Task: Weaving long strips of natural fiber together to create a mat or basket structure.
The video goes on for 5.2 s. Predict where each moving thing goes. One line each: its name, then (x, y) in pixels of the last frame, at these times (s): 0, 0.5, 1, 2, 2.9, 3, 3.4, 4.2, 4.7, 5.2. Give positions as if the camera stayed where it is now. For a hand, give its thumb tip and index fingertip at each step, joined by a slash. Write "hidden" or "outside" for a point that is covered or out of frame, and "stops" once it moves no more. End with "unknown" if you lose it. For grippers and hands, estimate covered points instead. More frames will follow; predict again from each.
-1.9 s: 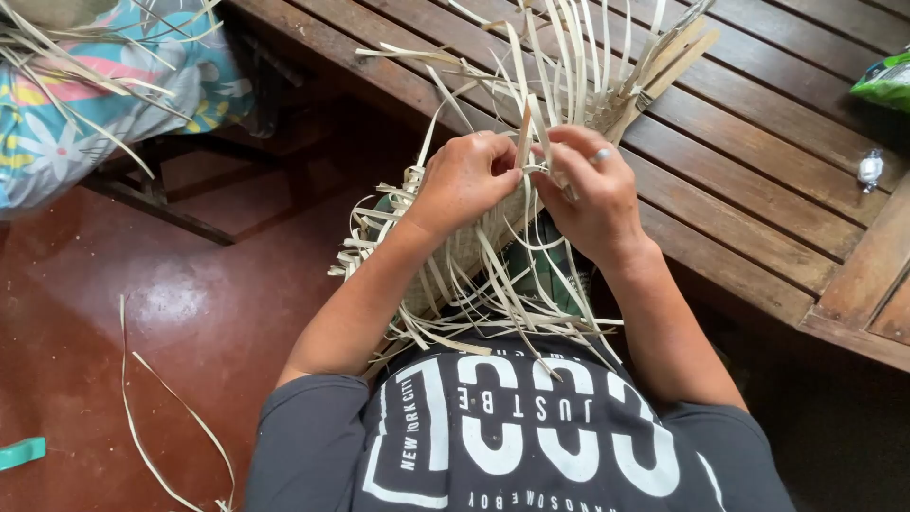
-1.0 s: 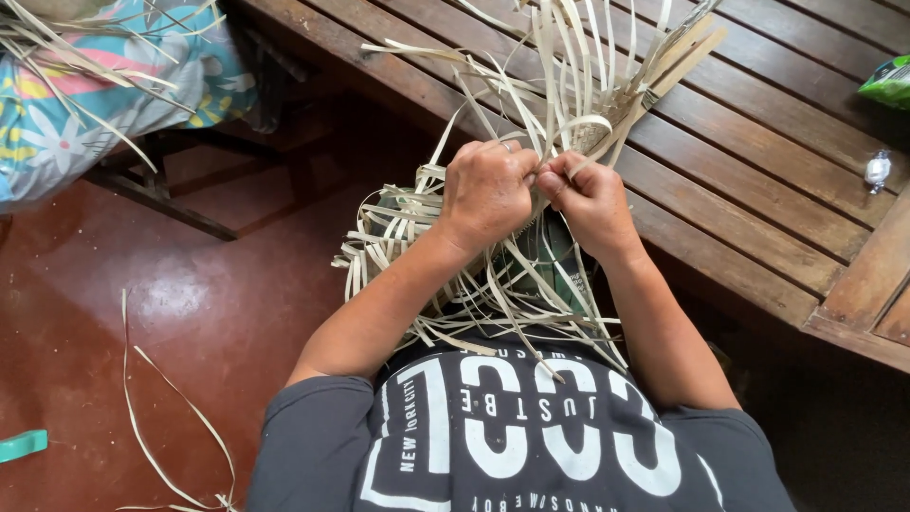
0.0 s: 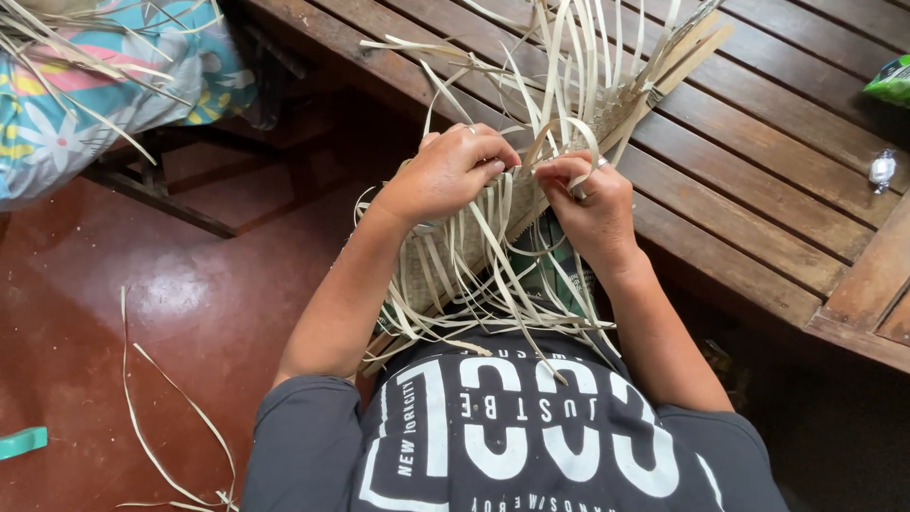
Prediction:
left hand: (501, 167)/(514, 169) (529, 180)/(528, 179) (526, 177)/(528, 184) (524, 174)/(529, 177) (529, 174)/(532, 180) (526, 169)/(528, 175) (522, 164)/(520, 165) (475, 152)/(484, 159) (524, 166)/(523, 172) (527, 174)/(528, 177)
right hand: (539, 177)/(535, 168) (535, 160)/(540, 156) (548, 144)/(553, 150) (534, 192)/(530, 194) (517, 209)/(521, 195) (528, 217)/(525, 211) (538, 174)/(541, 161) (506, 172)/(502, 164) (528, 180)/(549, 156) (520, 201)/(528, 199)

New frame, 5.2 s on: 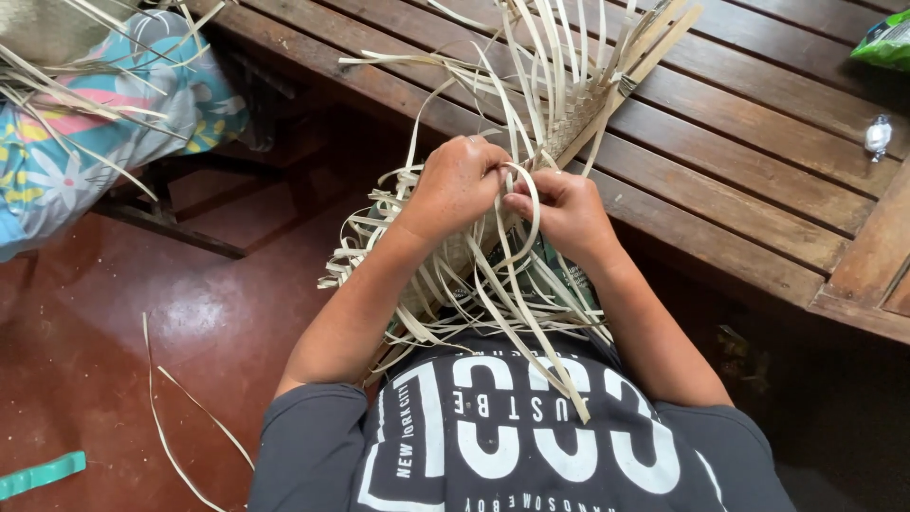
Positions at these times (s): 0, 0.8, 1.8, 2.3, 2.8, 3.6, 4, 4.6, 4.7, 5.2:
left hand: (508, 173)/(509, 176) (512, 176)/(521, 169) (511, 171)/(514, 172) (527, 162)/(501, 162) (484, 162)/(491, 170) (334, 148)/(349, 115) (536, 147)/(511, 103) (519, 139)/(496, 52) (512, 126)/(461, 63) (534, 183)/(540, 164)
right hand: (502, 202)/(510, 198) (521, 128)/(530, 123) (541, 145)/(541, 144) (550, 196)/(498, 213) (533, 150)/(540, 114) (496, 134)/(498, 134) (557, 135)/(552, 133) (541, 149)/(543, 152) (525, 139)/(553, 149) (482, 194)/(493, 192)

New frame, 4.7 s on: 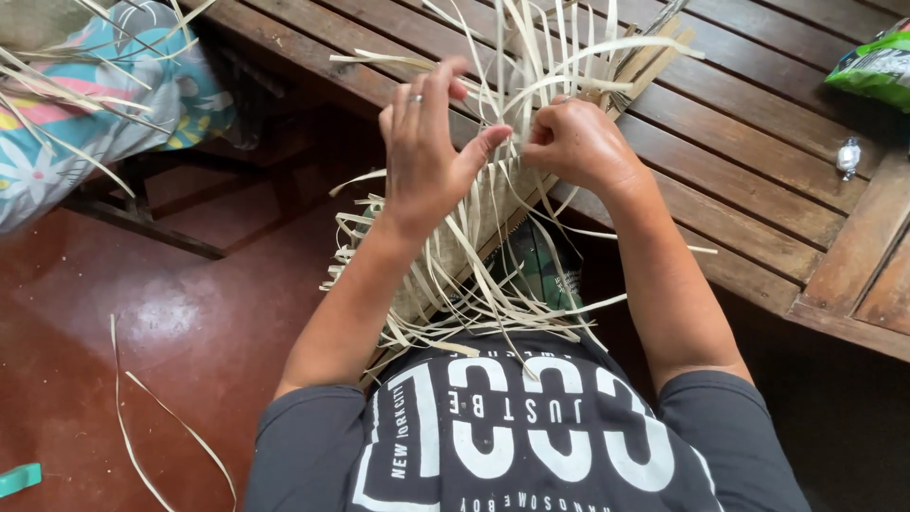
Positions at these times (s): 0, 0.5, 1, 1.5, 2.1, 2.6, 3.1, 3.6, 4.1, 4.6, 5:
left hand: (514, 134)/(465, 70) (529, 191)/(535, 172) (525, 164)/(526, 169) (534, 148)/(527, 150) (317, 68)/(329, 7) (401, 78)/(374, 42) (490, 172)/(486, 170) (484, 179)/(481, 178) (498, 179)/(482, 189) (489, 181)/(481, 193) (490, 181)/(484, 196)
right hand: (520, 148)/(548, 158) (482, 200)/(492, 199) (526, 164)/(530, 156) (538, 156)/(546, 164) (522, 166)/(529, 163) (508, 169)/(522, 164) (502, 164)/(509, 163) (532, 173)/(529, 186) (514, 170)/(531, 164) (499, 174)/(505, 156) (503, 199)/(503, 193)

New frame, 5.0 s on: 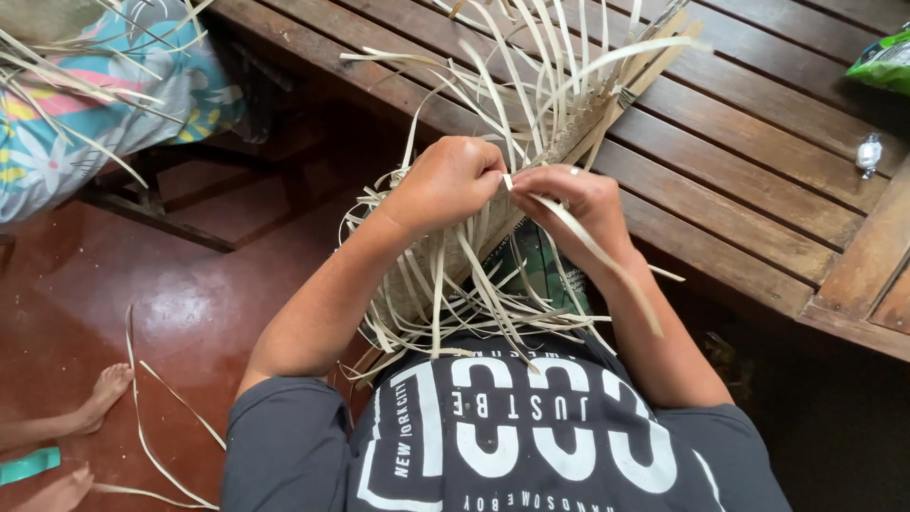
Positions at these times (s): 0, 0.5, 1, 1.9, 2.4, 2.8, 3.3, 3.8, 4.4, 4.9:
left hand: (497, 176)/(491, 192) (507, 179)/(501, 185) (504, 179)/(492, 176) (510, 174)/(504, 174) (510, 169)/(502, 175) (517, 168)/(510, 175) (513, 170)/(514, 182) (513, 170)/(508, 173) (527, 167)/(513, 171) (525, 168)/(513, 174)
right hand: (510, 195)/(510, 189) (498, 201)/(497, 212) (494, 205)/(496, 212) (506, 137)/(515, 141) (552, 165)/(561, 174) (521, 192)/(522, 191) (590, 123)/(578, 102) (545, 152)/(557, 159) (524, 210)/(526, 219) (519, 193)/(526, 188)

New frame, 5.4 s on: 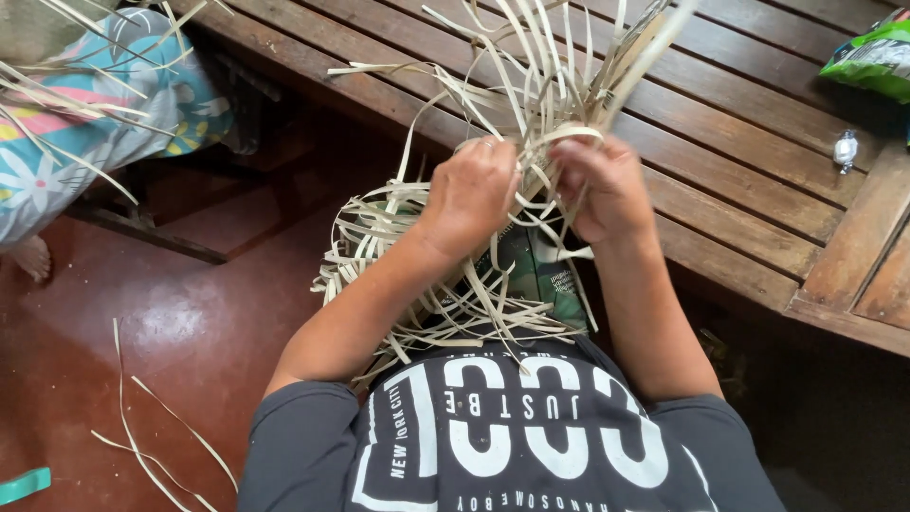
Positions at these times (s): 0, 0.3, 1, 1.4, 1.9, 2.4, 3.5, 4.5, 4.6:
left hand: (517, 177)/(507, 175) (511, 165)/(501, 169) (521, 168)/(509, 170) (519, 165)/(507, 171) (513, 168)/(505, 168) (521, 154)/(513, 164) (521, 156)/(528, 152) (515, 136)/(524, 154) (499, 128)/(520, 149)
right hand: (558, 148)/(566, 137) (518, 163)/(531, 143) (537, 159)/(553, 150) (524, 191)/(529, 186) (532, 161)/(538, 165) (525, 149)/(536, 141) (542, 149)/(547, 139) (573, 165)/(603, 84) (652, 127)/(770, 44)

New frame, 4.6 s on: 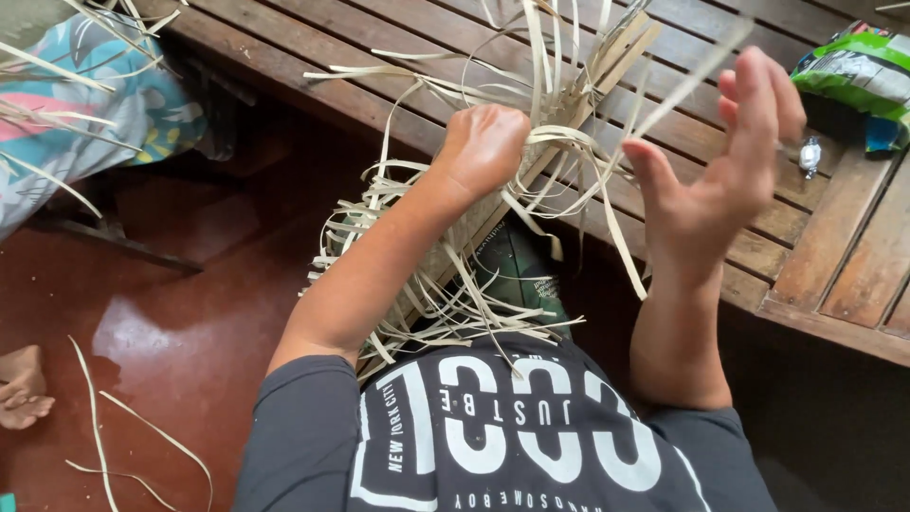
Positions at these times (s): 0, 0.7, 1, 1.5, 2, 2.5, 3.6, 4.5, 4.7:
partly woven straw mat with loose strips: (471, 208) (468, 214) (463, 218) (458, 226) (464, 224) (464, 221) (460, 221) (449, 227) (449, 229)
left hand: (482, 135)/(503, 156) (426, 71)/(436, 117) (487, 157)/(475, 170) (497, 150)/(487, 167) (518, 186)/(483, 170) (495, 164)/(481, 172) (452, 172)/(451, 185) (357, 164)/(373, 176) (261, 170)/(278, 176)
right hand: (636, 141)/(749, 62) (521, 267)/(536, 272) (579, 192)/(585, 175) (488, 184)/(492, 174) (508, 219)/(502, 208) (555, 147)/(551, 138) (514, 145)/(518, 90) (502, 162)/(518, 158) (501, 154)/(509, 148)

